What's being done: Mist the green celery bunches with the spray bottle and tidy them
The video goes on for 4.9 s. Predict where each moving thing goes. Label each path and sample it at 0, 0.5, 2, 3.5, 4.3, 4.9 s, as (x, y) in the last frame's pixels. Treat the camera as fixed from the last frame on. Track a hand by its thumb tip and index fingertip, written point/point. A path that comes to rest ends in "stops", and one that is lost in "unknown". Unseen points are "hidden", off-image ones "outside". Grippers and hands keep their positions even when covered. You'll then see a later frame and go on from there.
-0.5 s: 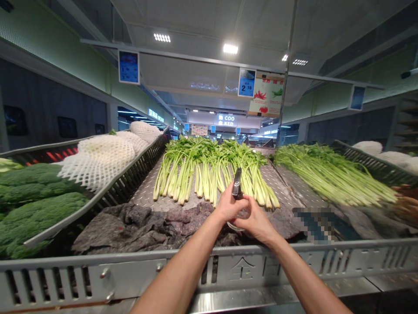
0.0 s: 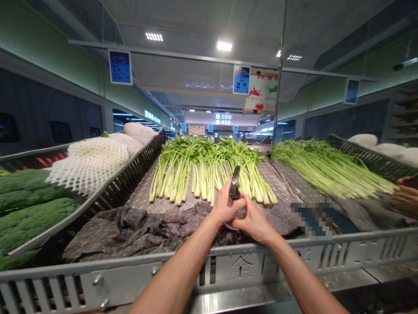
clear spray bottle with black nozzle: (234, 201) (233, 203) (211, 206) (208, 205) (181, 207) (183, 210)
left hand: (243, 200)/(240, 188) (242, 202)/(239, 192) (220, 202)/(217, 194) (217, 201)/(213, 195) (189, 202)/(186, 194) (191, 205)/(188, 197)
right hand: (230, 221)/(233, 193) (231, 224)/(231, 196) (212, 229)/(211, 205) (212, 227)/(211, 209) (186, 229)/(189, 204) (188, 232)/(189, 210)

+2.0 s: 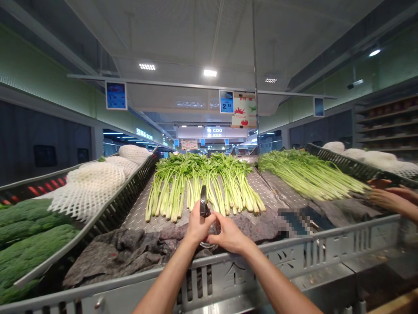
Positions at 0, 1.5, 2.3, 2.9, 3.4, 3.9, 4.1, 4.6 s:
clear spray bottle with black nozzle: (206, 218) (204, 217) (179, 222) (181, 224) stops
left hand: (214, 214)/(210, 207) (211, 213)/(208, 207) (186, 216)/(183, 209) (188, 219)/(185, 212) (189, 221)/(186, 215) (189, 220)/(186, 212) (190, 219)/(186, 212) (189, 221)/(185, 216)
right hand: (208, 240)/(206, 217) (208, 238)/(206, 221) (185, 243)/(186, 218) (186, 245)/(186, 225) stops

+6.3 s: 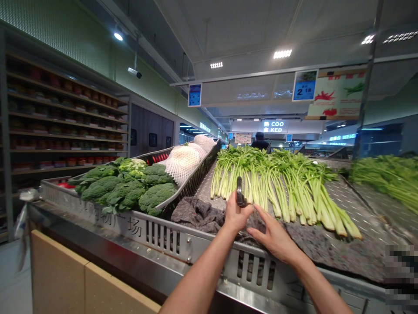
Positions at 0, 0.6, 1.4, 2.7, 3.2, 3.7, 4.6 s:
clear spray bottle with black nozzle: (240, 207) (239, 193) (226, 192) (230, 196) (252, 196) (273, 196) (284, 199)
left hand: (251, 206)/(245, 199) (248, 191)/(244, 186) (236, 191)/(234, 183) (240, 193)/(237, 184) (261, 194)/(257, 184) (283, 194)/(276, 185) (293, 198)/(286, 187)
right hand: (249, 228)/(251, 205) (242, 211)/(250, 193) (228, 213)/(237, 192) (285, 205)/(294, 190) (299, 209)/(306, 193) (296, 218)/(303, 196) (280, 221)/(289, 203)

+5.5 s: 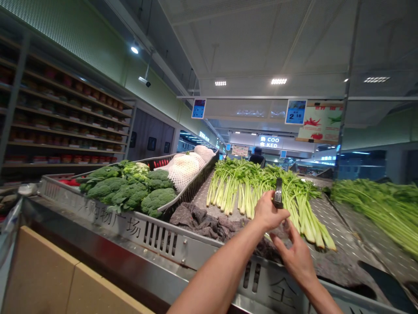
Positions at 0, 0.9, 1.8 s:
clear spray bottle with black nozzle: (278, 214) (318, 235) (295, 228)
left hand: (286, 213)/(280, 201) (335, 240)/(320, 219) (307, 228)/(300, 215)
right hand: (273, 234)/(283, 217) (306, 256)/(326, 242) (289, 248)/(304, 232)

